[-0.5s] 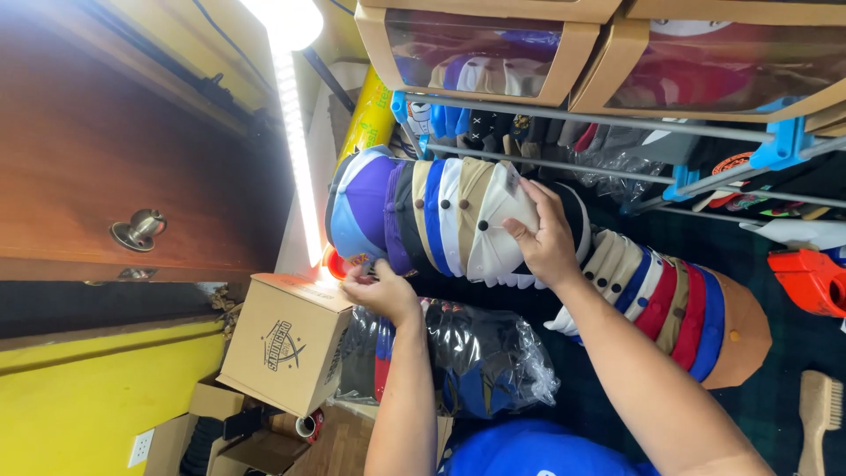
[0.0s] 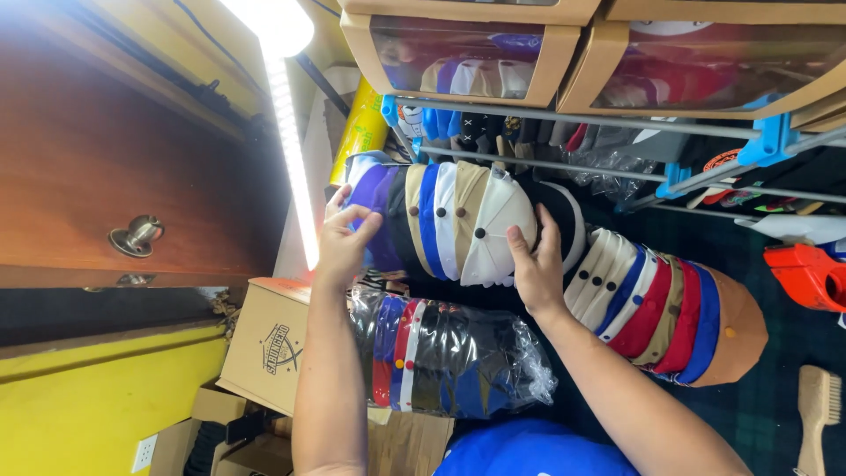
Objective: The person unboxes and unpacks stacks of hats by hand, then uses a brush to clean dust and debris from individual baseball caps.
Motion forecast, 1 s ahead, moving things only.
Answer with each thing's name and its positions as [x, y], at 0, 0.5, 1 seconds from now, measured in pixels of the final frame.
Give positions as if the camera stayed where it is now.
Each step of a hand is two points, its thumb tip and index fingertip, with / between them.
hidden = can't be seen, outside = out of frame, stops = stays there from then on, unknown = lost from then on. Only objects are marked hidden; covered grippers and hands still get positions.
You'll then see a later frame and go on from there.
left hand: [378, 217]/[375, 222] [379, 201]/[366, 186] [378, 209]/[333, 178]
right hand: [514, 228]/[540, 206] [481, 249]/[521, 203] [493, 237]/[519, 196]

